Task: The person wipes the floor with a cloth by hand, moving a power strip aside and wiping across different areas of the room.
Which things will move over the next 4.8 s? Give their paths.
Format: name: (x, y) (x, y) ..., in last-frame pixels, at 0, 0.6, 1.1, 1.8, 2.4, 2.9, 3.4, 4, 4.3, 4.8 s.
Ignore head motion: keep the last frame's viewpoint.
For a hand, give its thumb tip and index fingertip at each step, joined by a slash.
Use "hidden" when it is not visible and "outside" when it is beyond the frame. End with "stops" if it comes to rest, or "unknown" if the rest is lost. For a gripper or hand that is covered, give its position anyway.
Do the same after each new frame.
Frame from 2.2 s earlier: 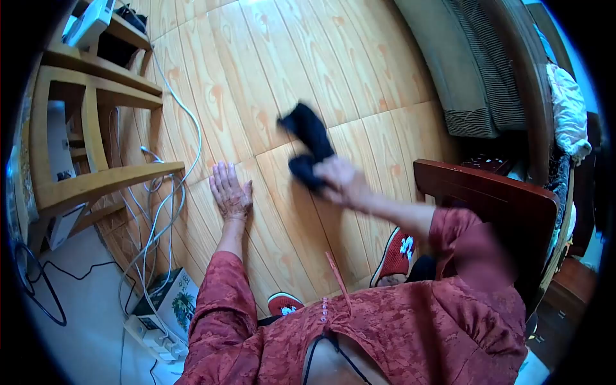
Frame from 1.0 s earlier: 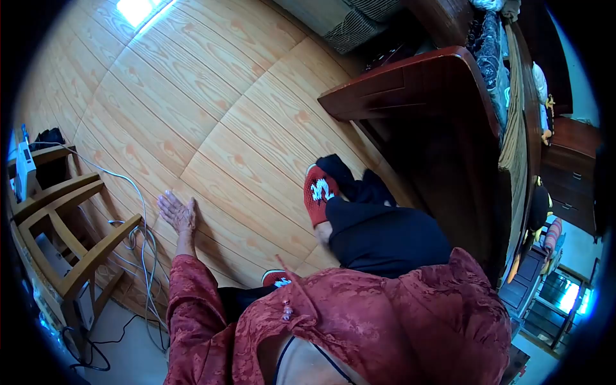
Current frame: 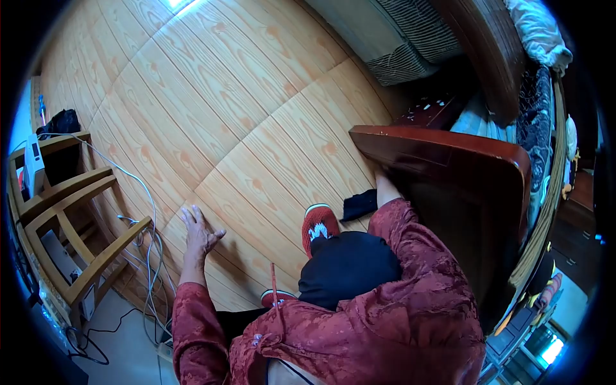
black cloth: hidden hidden (362, 182) (374, 165) (307, 127) (292, 118) (300, 100) (394, 114) (408, 112) (364, 96)
left hand: (224, 233)/(193, 206) (221, 235)/(193, 206) (221, 235)/(192, 205) (223, 235)/(192, 206) (222, 236)/(192, 206) (218, 229)/(194, 206) (210, 152)/(172, 134) (216, 154)/(174, 135) stops

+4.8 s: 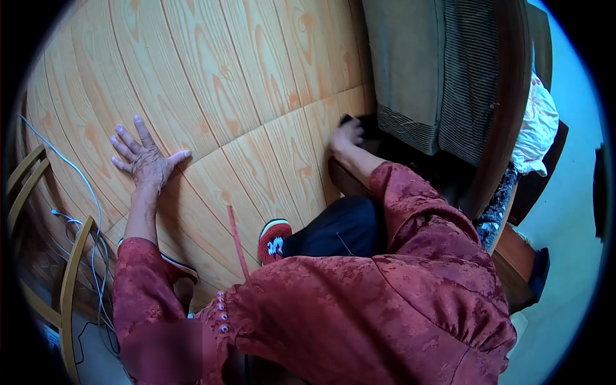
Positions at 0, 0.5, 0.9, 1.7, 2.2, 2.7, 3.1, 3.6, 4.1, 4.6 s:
black cloth: (354, 125) (356, 95) (361, 127) (303, 94) (303, 98) (368, 148) (365, 146) (335, 94) outside (333, 106)
right hand: (342, 127)/(355, 121) (371, 88)/(365, 75) (369, 169)/(369, 165) (342, 106)/(333, 92) (335, 114)/(344, 99) (384, 148)/(387, 146) (379, 130)/(386, 130) (343, 68)/(360, 66) outside (340, 118)/(360, 117)

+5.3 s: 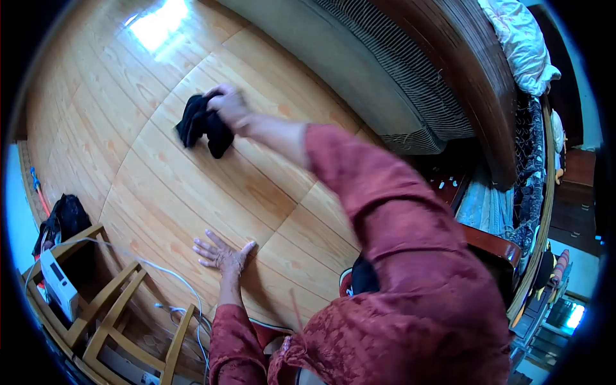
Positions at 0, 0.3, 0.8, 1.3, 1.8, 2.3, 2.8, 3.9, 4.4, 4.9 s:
black cloth: (205, 123) (336, 150) (303, 164) (267, 166) (267, 214) (280, 233) (283, 232) (148, 203) (179, 258) (160, 293)
left hand: (254, 245)/(205, 232) (253, 245)/(205, 231) (253, 243)/(205, 231) (254, 244)/(205, 231) (247, 242)/(204, 230) (234, 237)/(203, 226) (309, 241)/(283, 208) (163, 203)/(151, 188) (187, 269)/(170, 257) (149, 292)/(151, 297)
right hand: (212, 108)/(207, 100) (355, 140)/(349, 131) (299, 183)/(301, 164) (280, 155)/(272, 153) (260, 224)/(265, 212) (312, 227)/(304, 209) (339, 250)/(351, 214) (335, 244)/(350, 217) stops

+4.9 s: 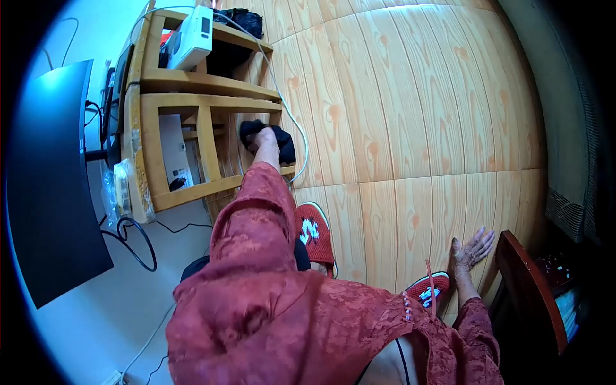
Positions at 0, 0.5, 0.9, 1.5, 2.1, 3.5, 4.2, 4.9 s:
black cloth: (269, 141) (313, 101) (286, 64) (328, 127) (351, 66) (352, 112) (348, 69) (338, 36)
left hand: (261, 132)/(256, 137) (322, 114)/(313, 98) (291, 59)/(271, 51) (322, 144)/(332, 126) (344, 75)/(354, 56) (352, 136)/(362, 111) (337, 87)/(344, 63) (341, 41)/(332, 30)

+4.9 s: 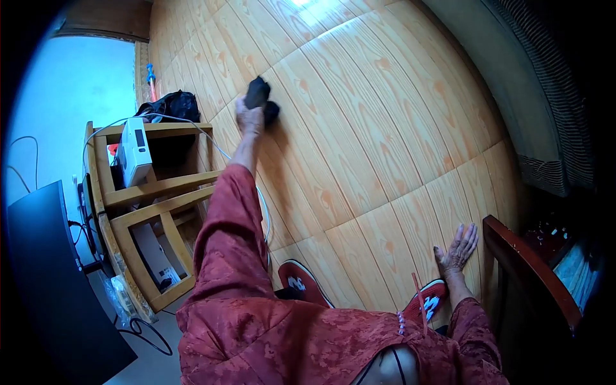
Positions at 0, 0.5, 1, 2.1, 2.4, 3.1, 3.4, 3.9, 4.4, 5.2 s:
black cloth: (260, 100) (344, 149) (297, 99) (424, 214) (399, 100) (484, 193) (465, 97) (461, 115) (406, 66) (285, 97)
left hand: (264, 104)/(252, 96) (336, 168)/(348, 151) (293, 113)/(288, 99) (414, 232)/(432, 225) (394, 114)/(406, 101) (483, 217)/(493, 209) (465, 110)/(473, 98) (453, 125)/(464, 111) (413, 75)/(418, 63) (288, 106)/(290, 92)

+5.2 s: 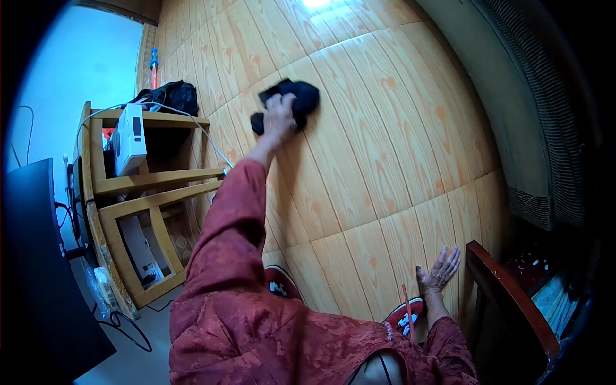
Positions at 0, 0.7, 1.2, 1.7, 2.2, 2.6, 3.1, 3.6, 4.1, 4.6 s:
black cloth: (288, 104) (272, 136) (280, 101) (354, 205) (288, 125) (299, 188) (272, 124) (359, 259) (298, 132) (308, 255)
left hand: (290, 113)/(294, 100) (274, 154)/(273, 133) (275, 114)/(271, 96) (343, 220)/(359, 214) (279, 139)/(280, 118) (293, 199)/(300, 185) (276, 130)/(272, 112) (349, 274)/(362, 273) (298, 140)/(305, 126) (300, 267)/(312, 260)

